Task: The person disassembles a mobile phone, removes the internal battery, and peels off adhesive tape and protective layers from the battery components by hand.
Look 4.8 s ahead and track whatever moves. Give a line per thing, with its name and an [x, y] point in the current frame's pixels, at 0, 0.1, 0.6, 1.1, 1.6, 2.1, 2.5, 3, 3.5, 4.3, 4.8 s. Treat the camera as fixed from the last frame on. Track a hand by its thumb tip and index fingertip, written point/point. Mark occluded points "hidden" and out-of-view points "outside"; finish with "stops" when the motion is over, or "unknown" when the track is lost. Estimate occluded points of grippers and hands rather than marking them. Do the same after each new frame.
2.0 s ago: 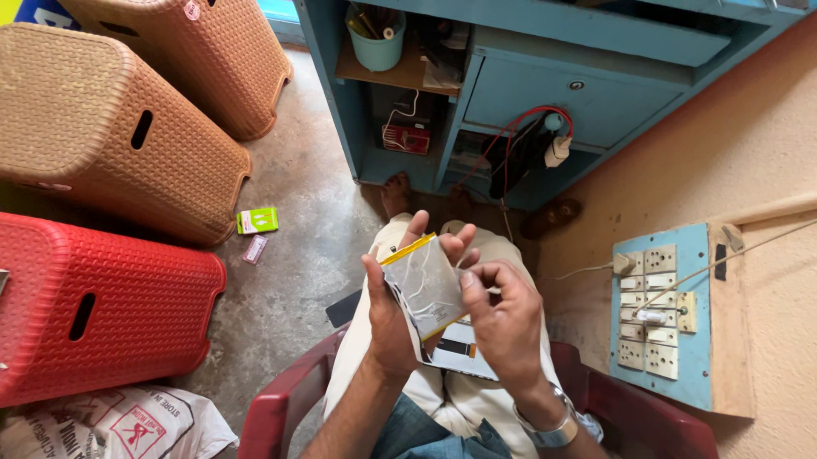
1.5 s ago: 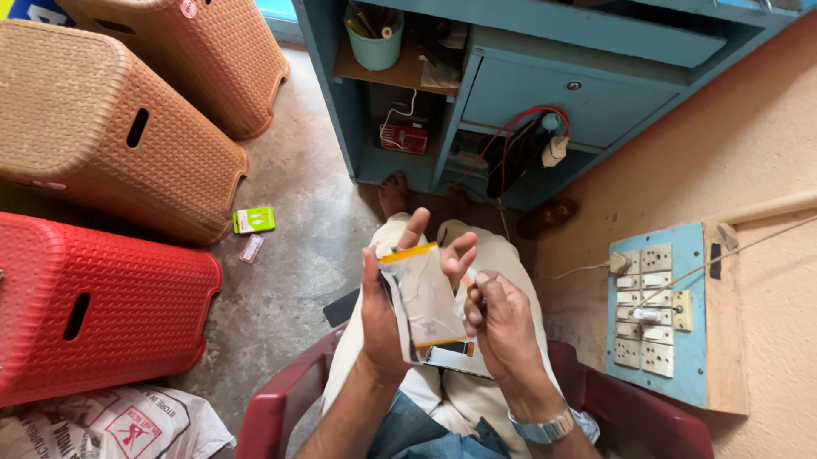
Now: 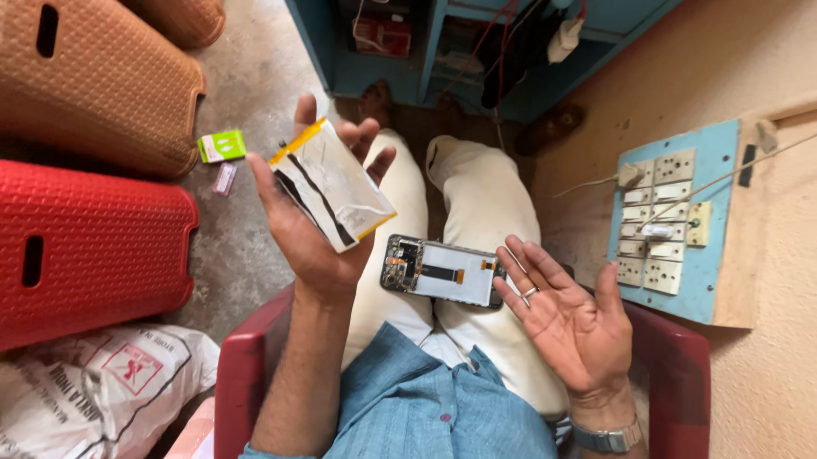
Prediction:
silver phone battery with yellow edge and black adhesive film: [332, 185] [338, 189] [438, 228] [456, 215] [461, 223] [472, 231] [478, 231] [475, 215] [482, 214] [498, 219] [503, 223]
left hand: [246, 159]/[308, 97] [252, 160]/[318, 97] [352, 188]/[429, 138] [426, 215]/[435, 182] [436, 222]/[441, 198] [450, 231]/[452, 216] [456, 235]/[454, 214] [447, 217]/[460, 207] [458, 222]/[465, 209] [478, 236]/[476, 223] [483, 242]/[487, 221]
right hand: [620, 261]/[526, 247] [618, 255]/[522, 242] [475, 262]/[462, 257] [490, 247]/[479, 225] [496, 242]/[487, 235] [493, 244]/[492, 235] [487, 243]/[495, 236] [489, 245]/[482, 222] [484, 241]/[507, 209] [497, 237]/[520, 200] [511, 224]/[524, 206]

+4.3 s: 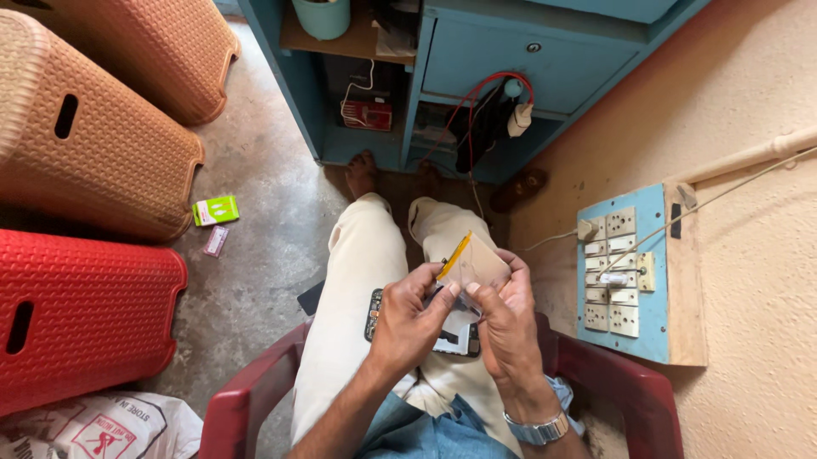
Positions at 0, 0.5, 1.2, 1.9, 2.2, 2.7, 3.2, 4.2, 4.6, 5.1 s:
silver phone battery with yellow edge and black adhesive film: [474, 269] [478, 273] [491, 261] [452, 262] [451, 270] [455, 263] [455, 258] [464, 268] [472, 284] [489, 263]
left hand: [456, 285]/[454, 273] [460, 291]/[463, 271] [475, 258]/[475, 250] [427, 274]/[436, 263] [431, 280]/[438, 271] [435, 277]/[440, 263] [432, 272]/[437, 257] [444, 284]/[447, 267] [452, 292]/[455, 280] [448, 282]/[443, 277]
right hand: [474, 285]/[494, 251] [485, 273]/[497, 256] [503, 236]/[491, 230] [492, 272]/[485, 249] [474, 274]/[479, 263] [458, 290]/[484, 260] [465, 288]/[482, 244] [505, 263]/[494, 251] [499, 259]/[501, 269] [503, 267]/[502, 256]

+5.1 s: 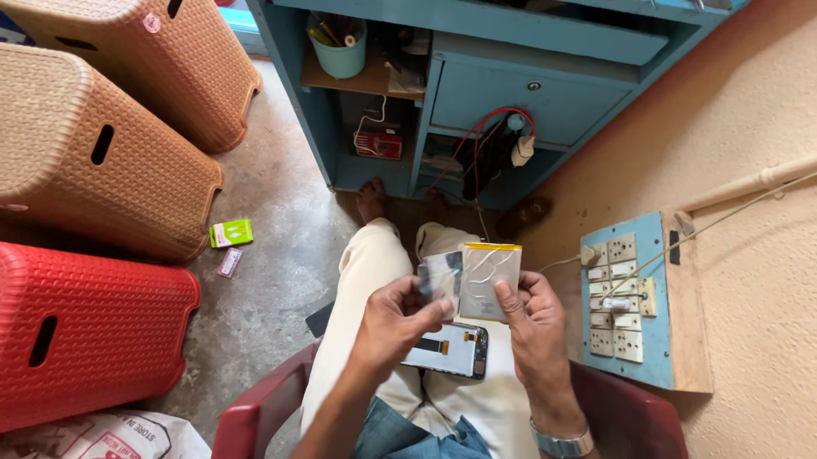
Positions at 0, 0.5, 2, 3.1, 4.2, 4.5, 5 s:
silver phone battery with yellow edge and black adhesive film: [489, 282] [479, 279] [454, 267] [464, 275] [468, 285] [463, 293] [439, 288]
left hand: [448, 300]/[444, 295] [416, 290]/[420, 291] [465, 286]/[456, 275] [441, 262]/[455, 266] [449, 280]/[456, 277] [466, 273]/[465, 266] [434, 255]/[435, 271]
right hand: [502, 287]/[502, 276] [487, 287]/[492, 283] [470, 292]/[459, 275] [486, 283]/[480, 257] [488, 278]/[493, 284] [481, 284]/[487, 290] [456, 305]/[464, 285]

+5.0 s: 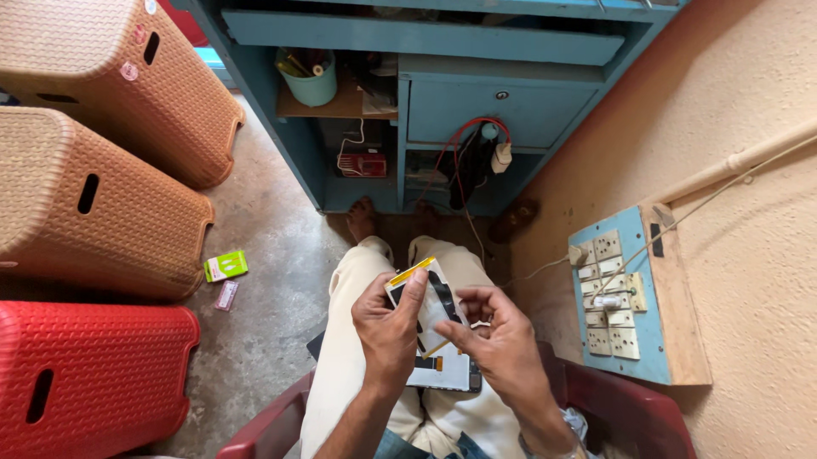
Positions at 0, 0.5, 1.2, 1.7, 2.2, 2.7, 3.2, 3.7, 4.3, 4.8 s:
silver phone battery with yellow edge and black adhesive film: [428, 306] [433, 319] [437, 326] [439, 317] [447, 314] [455, 317] [478, 325] [584, 73] hidden hidden
opened smartphone frame: [430, 367] [430, 367] [430, 367] [430, 367] [430, 367] [430, 367] [430, 367] [429, 359] [427, 338] [418, 311]
left hand: [419, 275]/[422, 290] [418, 280]/[422, 302] [439, 294]/[435, 298] [426, 280]/[432, 292] [410, 273]/[428, 300] [434, 286]/[443, 309] [457, 293]/[459, 318] [415, 354]/[421, 333] [420, 346]/[426, 318] [405, 303]/[399, 275]
right hand: [447, 321]/[454, 300] [443, 318]/[448, 305] [457, 297]/[446, 310] [462, 298]/[447, 295] [459, 311]/[452, 299] [484, 301]/[466, 307] [505, 303]/[490, 311] [608, 100]/[613, 79] outside unknown

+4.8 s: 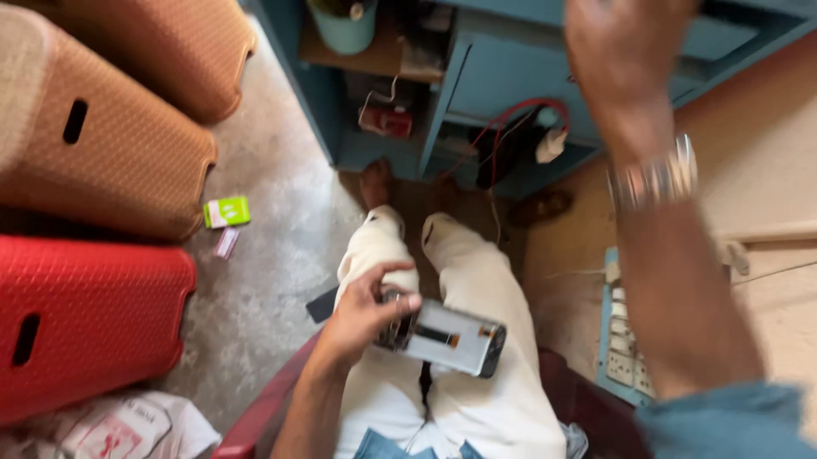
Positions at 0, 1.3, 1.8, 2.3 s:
opened smartphone frame: [439, 333] [446, 325] [453, 330] [455, 330]
left hand: [417, 305]/[413, 269] [394, 310]/[443, 259] [422, 319]/[461, 274] [431, 321]/[461, 277]

